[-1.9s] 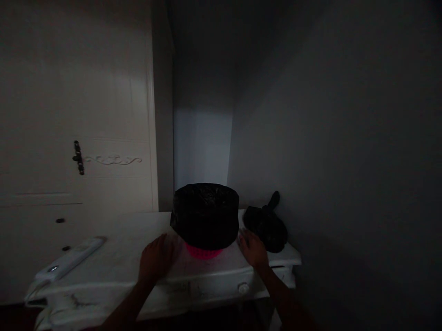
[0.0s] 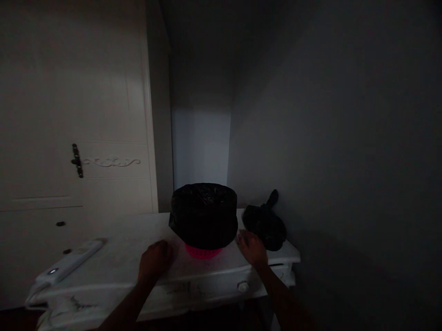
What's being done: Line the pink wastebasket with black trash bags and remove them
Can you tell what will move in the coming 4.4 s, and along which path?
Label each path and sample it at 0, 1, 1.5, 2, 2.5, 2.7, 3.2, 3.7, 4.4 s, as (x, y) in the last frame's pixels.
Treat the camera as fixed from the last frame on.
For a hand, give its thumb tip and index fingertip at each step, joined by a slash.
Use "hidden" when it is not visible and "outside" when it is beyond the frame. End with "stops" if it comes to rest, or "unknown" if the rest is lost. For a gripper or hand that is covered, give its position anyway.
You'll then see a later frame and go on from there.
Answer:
black trash bag: (204, 216) (204, 216) (204, 216) (204, 216) (204, 216) (204, 216) (204, 216) (206, 217) (204, 202)
left hand: (168, 246)/(167, 251) (168, 247)/(167, 252) (167, 247)/(167, 251) (168, 248)/(167, 251) (168, 247)/(166, 249) (167, 248)/(165, 240) (154, 227)/(158, 228) (177, 206)/(183, 206) (178, 186)/(186, 188)
right hand: (241, 235)/(240, 231) (240, 235)/(240, 231) (240, 236)/(240, 231) (240, 235)/(240, 231) (240, 236)/(240, 231) (240, 236)/(240, 231) (243, 230)/(239, 228) (231, 195)/(231, 196) (220, 162)/(217, 164)

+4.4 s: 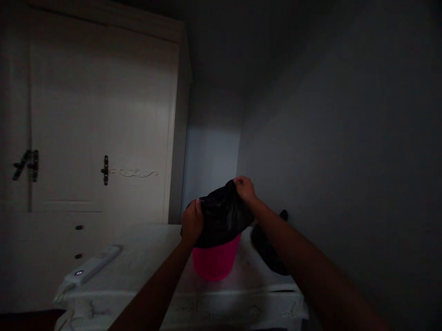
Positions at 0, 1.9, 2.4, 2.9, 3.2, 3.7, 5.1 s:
black trash bag: (219, 217) (136, 240) stops
black trash bag: (270, 251) (271, 228) (247, 178) (220, 217) (219, 219) (219, 219) (218, 214)
left hand: (198, 200)/(203, 202) (168, 241)/(163, 232) (207, 203)/(207, 195) unknown
right hand: (234, 181)/(231, 182) (277, 220)/(273, 220) (257, 159)/(253, 157) (218, 196)/(217, 197) (220, 208)/(216, 203) (217, 211)/(214, 207) (245, 216)/(243, 209)

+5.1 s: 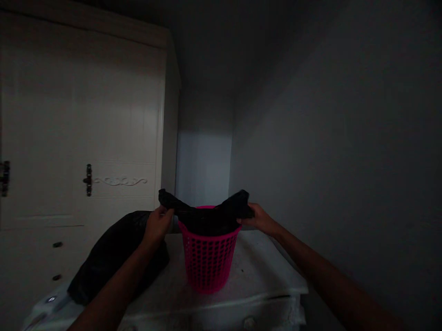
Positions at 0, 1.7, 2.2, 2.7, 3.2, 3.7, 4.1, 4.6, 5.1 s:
black trash bag: (208, 221) (206, 241) stops
left hand: (173, 209)/(172, 214) (179, 246)/(182, 247) (179, 272)/(181, 271) stops
right hand: (235, 222)/(234, 214) (231, 245)/(233, 250) (252, 261)/(251, 263) stops

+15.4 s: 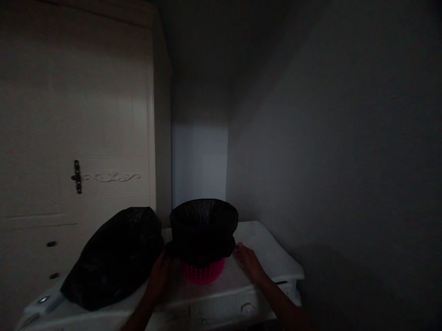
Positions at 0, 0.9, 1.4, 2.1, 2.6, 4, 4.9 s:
black trash bag: (203, 234) (204, 218) (207, 220) (205, 195) (203, 202) (206, 205) (220, 202)
left hand: (171, 249)/(171, 243) (183, 231)/(184, 224) (198, 232)/(198, 226) (160, 196)/(162, 198) (190, 217)/(186, 204) (174, 197)/(176, 192) (200, 202)/(204, 195)
right hand: (239, 240)/(232, 250) (238, 211)/(233, 206) (206, 197)/(200, 195) (257, 170)/(256, 169) (214, 188)/(212, 185) (236, 177)/(234, 182) (246, 182)/(248, 190)

